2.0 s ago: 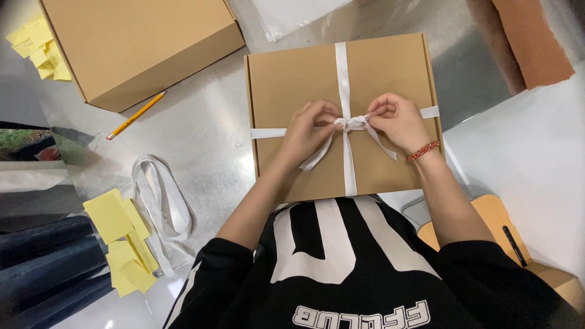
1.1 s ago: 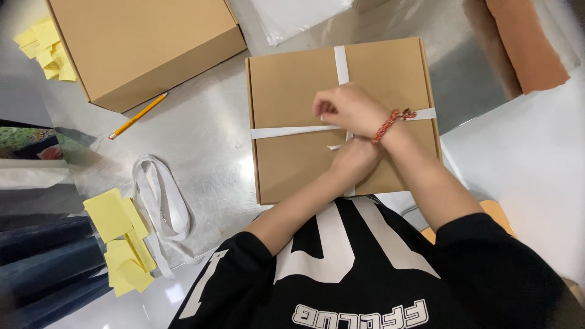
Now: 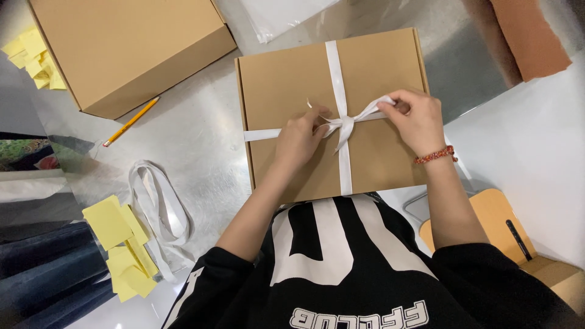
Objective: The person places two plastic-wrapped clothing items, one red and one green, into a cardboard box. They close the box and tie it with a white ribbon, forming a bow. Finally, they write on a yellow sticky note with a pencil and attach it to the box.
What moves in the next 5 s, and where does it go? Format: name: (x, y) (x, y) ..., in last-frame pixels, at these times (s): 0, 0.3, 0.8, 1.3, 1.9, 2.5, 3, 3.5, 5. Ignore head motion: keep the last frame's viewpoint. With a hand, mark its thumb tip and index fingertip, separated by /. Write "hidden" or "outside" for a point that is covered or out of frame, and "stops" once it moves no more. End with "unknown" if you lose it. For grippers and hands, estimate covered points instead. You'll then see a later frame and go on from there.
white ribbon tied in a bow: (346, 122) (344, 121) (341, 123) (354, 115) (345, 119) (344, 122) (334, 127) (341, 119) (343, 117)
left hand: (327, 131)/(328, 113) (326, 138)/(325, 122) (326, 137)/(323, 122) (351, 127)/(350, 116) (346, 116)/(341, 114) (322, 114)/(326, 108) (321, 125)/(318, 122) (334, 151)/(333, 149) (215, 247)/(208, 238)
right hand: (379, 107)/(383, 101) (375, 108)/(377, 85) (358, 115)/(355, 108) (363, 98)/(363, 93) (372, 132)/(373, 125) (351, 135)/(351, 128) (339, 135)/(338, 129) (338, 115)/(339, 112) (244, 212)/(244, 206)

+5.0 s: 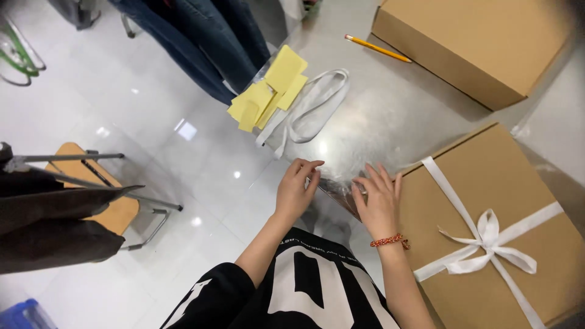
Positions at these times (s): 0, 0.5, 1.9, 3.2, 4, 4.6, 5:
cardboard box with white bow: (494, 242) (494, 242) (494, 242) (494, 242) (502, 231) (518, 207) (515, 202)
yellow sticky note strip: (292, 92) (292, 92) (329, 88) (394, 199) (516, 290) (548, 270) (545, 262)
yellow pencil: (378, 48) (378, 48) (375, 52) (449, 217) outside outside outside
left hand: (317, 174)/(322, 165) (288, 123)/(292, 118) (324, 84)/(322, 86) (381, 187)/(377, 185) (464, 302)/(485, 288) (509, 286)/(525, 263) (505, 281)/(524, 257)
right hand: (353, 186)/(355, 182) (312, 108)/(313, 106) (378, 71)/(383, 56) (416, 215)/(420, 218) (545, 307)/(551, 313) outside outside/(563, 258)

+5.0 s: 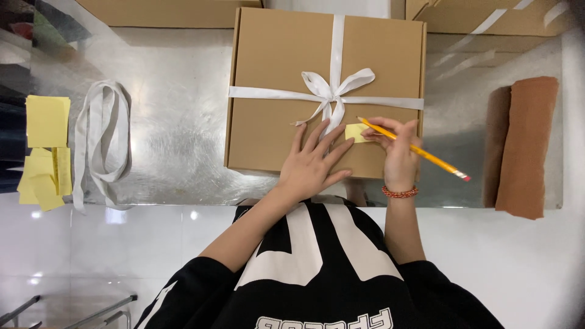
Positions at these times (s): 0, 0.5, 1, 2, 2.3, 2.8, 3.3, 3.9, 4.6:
yellow pencil: (414, 149) (403, 156) (401, 156) (403, 156) (403, 156) (411, 155) (404, 162) (408, 154) (413, 156)
left hand: (351, 171)/(352, 140) (346, 157)/(345, 141) stops
right hand: (415, 122)/(372, 120) (357, 133)/(359, 128) (358, 133)/(356, 129) (361, 134)/(360, 130) (363, 134)/(362, 131) (365, 134)/(364, 130) (367, 128)/(371, 122) (363, 132)/(365, 128) (368, 134)/(369, 129)

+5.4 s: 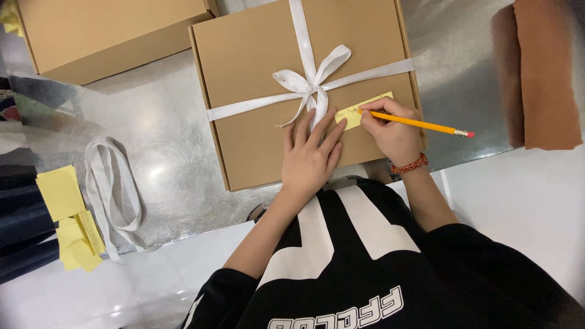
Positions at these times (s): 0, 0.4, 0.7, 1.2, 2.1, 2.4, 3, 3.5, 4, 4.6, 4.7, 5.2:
yellow pencil: (417, 123) (418, 125) (418, 125) (420, 124) (429, 122) (426, 120) (432, 117) stops
right hand: (364, 112)/(363, 108) (367, 113)/(364, 109) (367, 111)/(365, 108) (370, 111)/(366, 105) (374, 103)/(373, 94) (370, 109)/(369, 103) (373, 107)/(372, 102) (377, 107)/(374, 102) (378, 104)/(376, 98) (383, 104)/(379, 99) stops

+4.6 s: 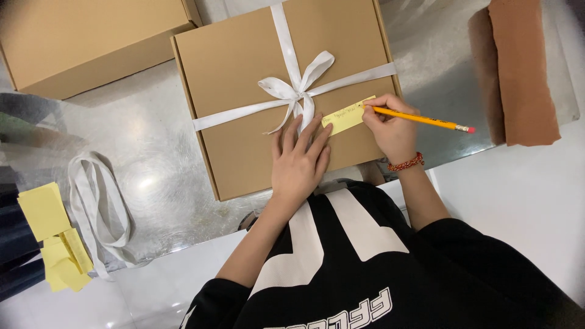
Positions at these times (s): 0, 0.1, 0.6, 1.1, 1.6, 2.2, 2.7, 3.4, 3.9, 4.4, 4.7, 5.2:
yellow pencil: (419, 119) (419, 118) (418, 119) (431, 115) (388, 129) (392, 127) (394, 127) (425, 115) (397, 126) (423, 114) (425, 113) (395, 125)
right hand: (368, 108)/(364, 103) (368, 107)/(366, 102) (370, 106)/(368, 102) (371, 101)/(370, 94) (336, 123)/(336, 118) (339, 124)/(338, 119) (343, 123)/(341, 119) (374, 92)/(371, 87) (340, 120)/(339, 114) (372, 94)/(370, 88) (364, 98)/(365, 92) (339, 125)/(333, 122)

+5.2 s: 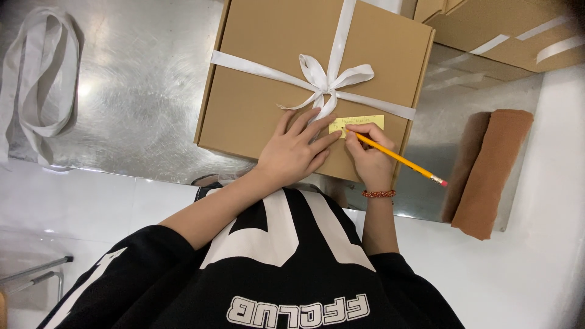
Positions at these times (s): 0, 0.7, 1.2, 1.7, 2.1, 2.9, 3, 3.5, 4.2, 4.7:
yellow pencil: (397, 156) (394, 158) (399, 156) (400, 155) (402, 156) (410, 152) (406, 154) (408, 152) (412, 151) (416, 152)
right hand: (349, 132)/(347, 126) (351, 132)/(347, 126) (352, 131)/(349, 125) (355, 131)/(351, 125) (357, 132)/(353, 127) (362, 129)/(358, 123) (361, 129)/(358, 123) (362, 129)/(358, 123) (368, 128)/(364, 123) (372, 127)/(369, 122)

